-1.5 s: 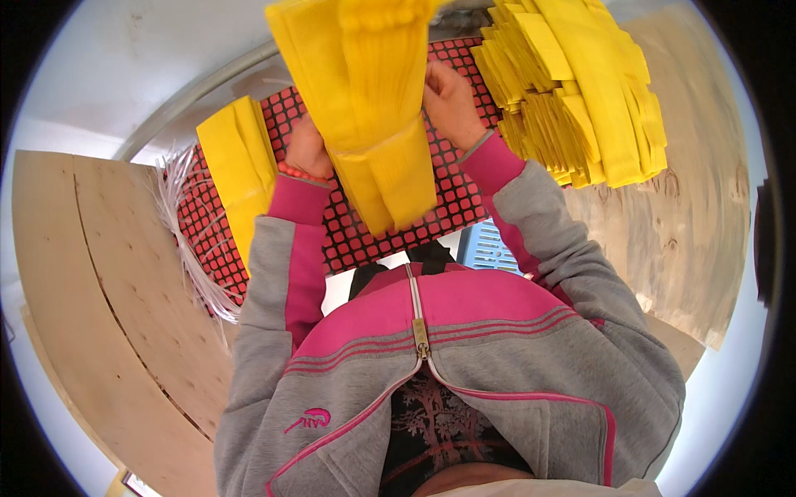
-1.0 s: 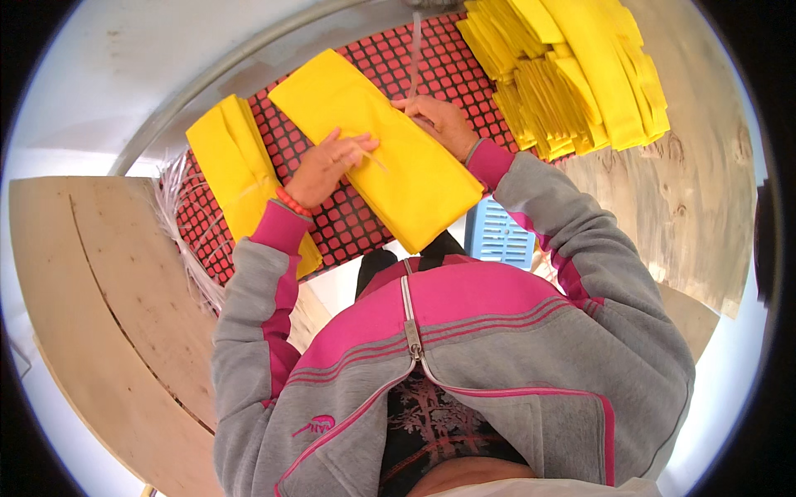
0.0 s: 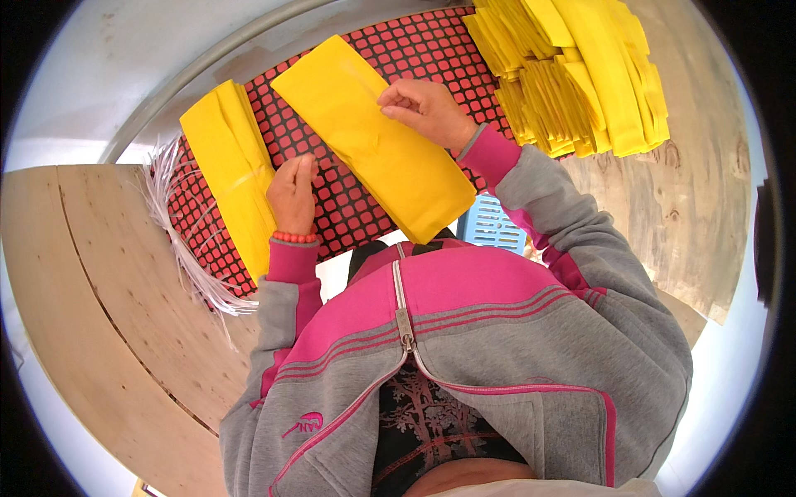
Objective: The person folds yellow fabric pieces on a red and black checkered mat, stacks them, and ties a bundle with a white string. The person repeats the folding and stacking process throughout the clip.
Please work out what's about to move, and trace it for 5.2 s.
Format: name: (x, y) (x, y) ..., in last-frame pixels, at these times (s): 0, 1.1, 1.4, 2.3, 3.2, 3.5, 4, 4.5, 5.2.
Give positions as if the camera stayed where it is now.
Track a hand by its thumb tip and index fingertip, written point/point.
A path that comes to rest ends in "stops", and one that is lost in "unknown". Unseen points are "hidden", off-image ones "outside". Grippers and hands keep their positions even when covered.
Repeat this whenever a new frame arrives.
bundle of folded yellow fabric: (371, 134) (365, 114) (362, 111) (370, 114) (387, 142) (389, 145) (386, 142) (378, 138) (394, 133)
single white string: (377, 104) (369, 130) (364, 130) (374, 127) (371, 120) (366, 120) (360, 118) (365, 131) (389, 105)
left hand: (304, 161)/(313, 161) (373, 135)/(374, 125) (370, 136)/(377, 129) (363, 121)/(363, 124) (376, 132)/(372, 131) (376, 135)/(373, 135) (370, 136)/(365, 134) (356, 119)/(356, 111) (377, 114)/(381, 102)
right hand: (388, 110)/(387, 104) (380, 132)/(379, 127) (376, 140)/(371, 134) (388, 141)/(388, 134) (374, 119)/(372, 127) (368, 122)/(366, 127) (365, 116)/(363, 115) (391, 133)/(379, 120) (399, 104)/(401, 100)

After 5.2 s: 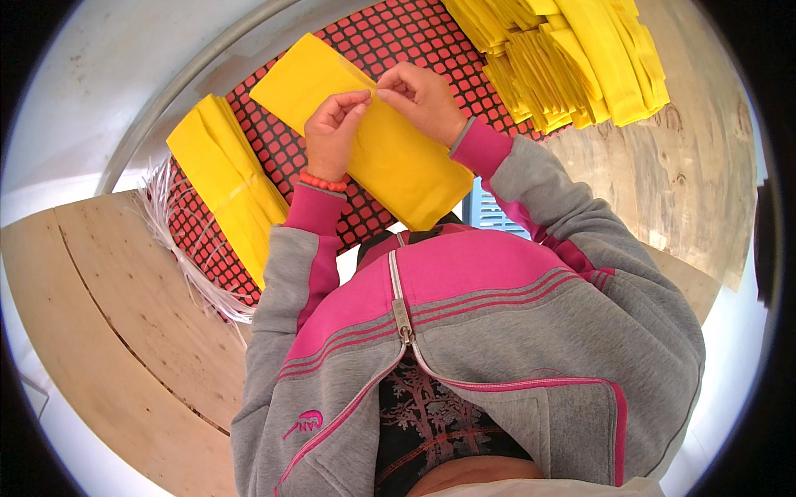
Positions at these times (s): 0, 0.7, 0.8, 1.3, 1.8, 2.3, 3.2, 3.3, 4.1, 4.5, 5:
bundle of folded yellow fabric: (367, 128) (367, 128) (367, 128) (378, 125) (375, 128) (375, 128) (366, 123) (370, 123) (381, 127) (384, 125) (391, 125)
single white string: (372, 97) (372, 95) (373, 95) (373, 102) (374, 107) (376, 105) (371, 120) (375, 115) (380, 108) (382, 108) (391, 104)
left hand: (360, 107)/(363, 95) (370, 117)/(374, 109) (371, 117)/(374, 109) (368, 117)/(365, 113) (362, 111)/(363, 114) (363, 116)/(361, 114) (353, 142)/(347, 144) (365, 132)/(357, 132) (366, 104)/(369, 117) (372, 99)/(373, 111) (386, 111)/(380, 109)
right hand: (382, 95)/(383, 90) (374, 97)/(370, 88) (378, 88)/(372, 79) (378, 107)/(373, 99) (380, 97)/(384, 95) (393, 110)/(395, 107) (390, 98)/(400, 98) (390, 99)/(399, 98) (393, 81)/(393, 92) (382, 87)/(391, 97) (400, 93)/(402, 99)

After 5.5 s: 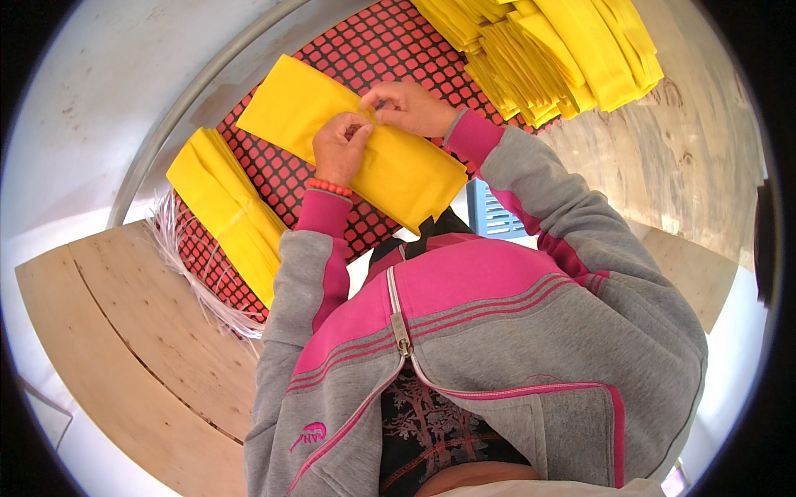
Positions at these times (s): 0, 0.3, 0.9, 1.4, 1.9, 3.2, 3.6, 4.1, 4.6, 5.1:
bundle of folded yellow fabric: (373, 143) (375, 143) (375, 148) (374, 148) (365, 142) (363, 141) (361, 141) (354, 140) (349, 141) (329, 122)
single white string: (369, 118) (371, 121) (370, 124) (372, 124) (367, 122) (355, 120) (355, 121) (354, 127) (350, 136) (337, 108)
left hand: (367, 128)/(365, 128) (369, 129)/(366, 127) (371, 132)/(370, 131) (370, 131)/(370, 130) (360, 124)/(357, 125) (351, 121)/(350, 123) (353, 121)/(346, 123) (336, 142)/(330, 143) (333, 162)/(342, 156) (311, 142)/(306, 126)
right hand: (373, 114)/(363, 109) (375, 121)/(369, 117) (375, 120)/(375, 116) (377, 120)/(376, 116) (378, 123)/(380, 118) (360, 119)/(356, 116) (363, 116)/(364, 113) (369, 109)/(374, 105) (363, 120)/(373, 127) (353, 112)/(352, 97)

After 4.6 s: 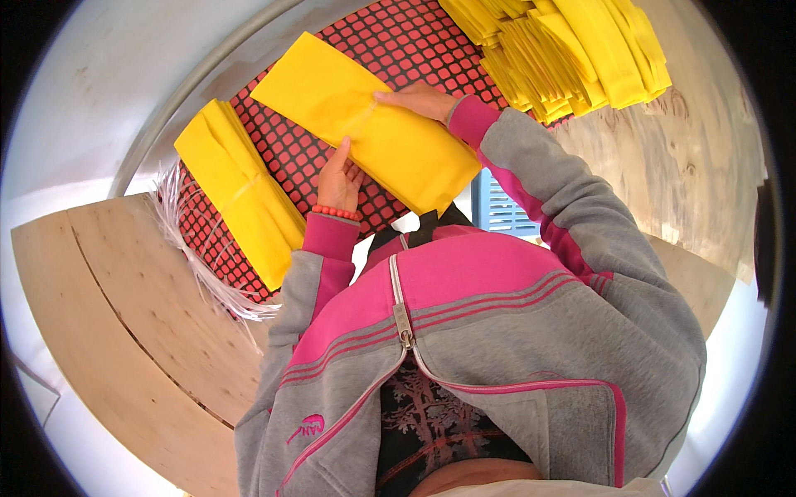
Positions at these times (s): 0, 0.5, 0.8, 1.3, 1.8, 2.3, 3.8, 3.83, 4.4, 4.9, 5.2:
bundle of folded yellow fabric: (363, 122) (352, 94) (351, 96) (348, 99) (353, 124) (351, 135) (223, 205) stops
single white string: (363, 118) (356, 86) (356, 88) (371, 93) (346, 105) (349, 126) (221, 198) stops
left hand: (345, 142)/(353, 138) (327, 117)/(322, 103) (314, 107)/(326, 77) (319, 112)/(339, 93) (312, 118)/(329, 102) (351, 166)/(364, 156) (245, 250)/(232, 228) (245, 250)/(234, 228) (239, 256)/(236, 240) (218, 251)/(232, 230) (222, 243)/(233, 231)
right hand: (378, 102)/(387, 111) (373, 89)/(371, 77) (353, 109)/(368, 76) (342, 158)/(348, 121) (393, 119)/(374, 138) (391, 140)/(375, 150) (266, 215)/(273, 204) (267, 214)/(275, 203) (422, 117)/(423, 113) (396, 155)/(398, 156) (316, 162)/(327, 160)

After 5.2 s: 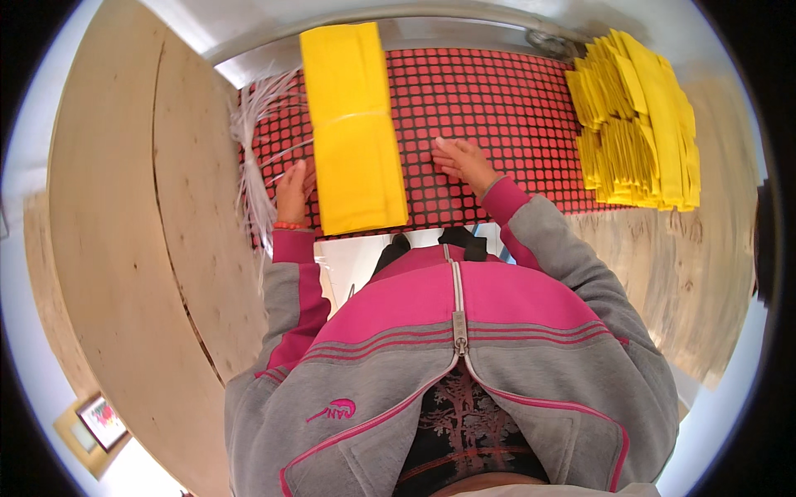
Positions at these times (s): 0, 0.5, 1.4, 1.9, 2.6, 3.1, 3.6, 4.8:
bundle of folded yellow fabric: (352, 124) (352, 124) (352, 124) (352, 124) (332, 132) (272, 147) (268, 151) (259, 138)
bundle of folded yellow fabric: (396, 162) hidden hidden hidden hidden (311, 139) (307, 149) (294, 154)
single white string: (351, 116) (351, 116) (351, 116) (351, 116) (330, 124) (271, 141) (269, 146) (256, 146)
bunch of white strings: (249, 159) (249, 153) (486, 126) (532, 90) (387, 135) (320, 149) (320, 158) (369, 159)
left hand: (297, 164)/(309, 161) (261, 156)/(248, 162) (489, 134)/(486, 128) (284, 170)/(291, 171) (294, 167)/(311, 162) (241, 176)/(259, 169) (245, 253)/(259, 240) (371, 190)/(355, 165)
right hand: (442, 141)/(437, 148) (445, 148)/(441, 152) (477, 95)/(457, 96) (514, 63)/(505, 67) (369, 122)/(364, 128) (310, 141)/(318, 138) (311, 154)/(312, 155) (357, 135)/(350, 140)

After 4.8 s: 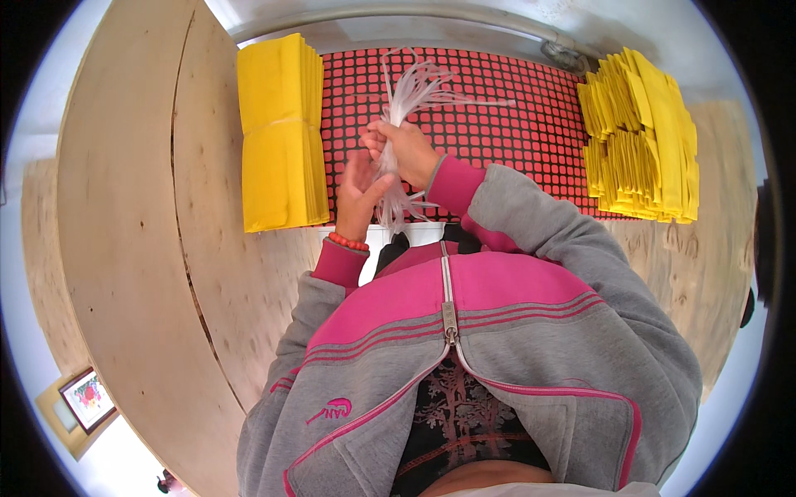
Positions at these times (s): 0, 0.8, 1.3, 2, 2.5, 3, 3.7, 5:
bunch of white strings: (392, 143) (351, 150) (369, 133) (449, 67) stops
folded yellow fabric piece: hidden (647, 133) (647, 133) (647, 133) (647, 131) (640, 133) (625, 127) (449, 135)
left hand: (388, 175)/(372, 151) (356, 182)/(333, 163) (380, 198)/(378, 166) (391, 200)/(383, 172) (645, 121)/(638, 120) (655, 126)/(647, 129) (648, 132)/(647, 114) (442, 131)/(439, 140)
right hand: (377, 122)/(369, 127) (424, 149)/(425, 154) (421, 210)/(423, 208) (689, 189)/(686, 181) (678, 165)/(679, 166) (675, 165)/(674, 164) (670, 164)/(658, 146) (686, 151)/(688, 160)

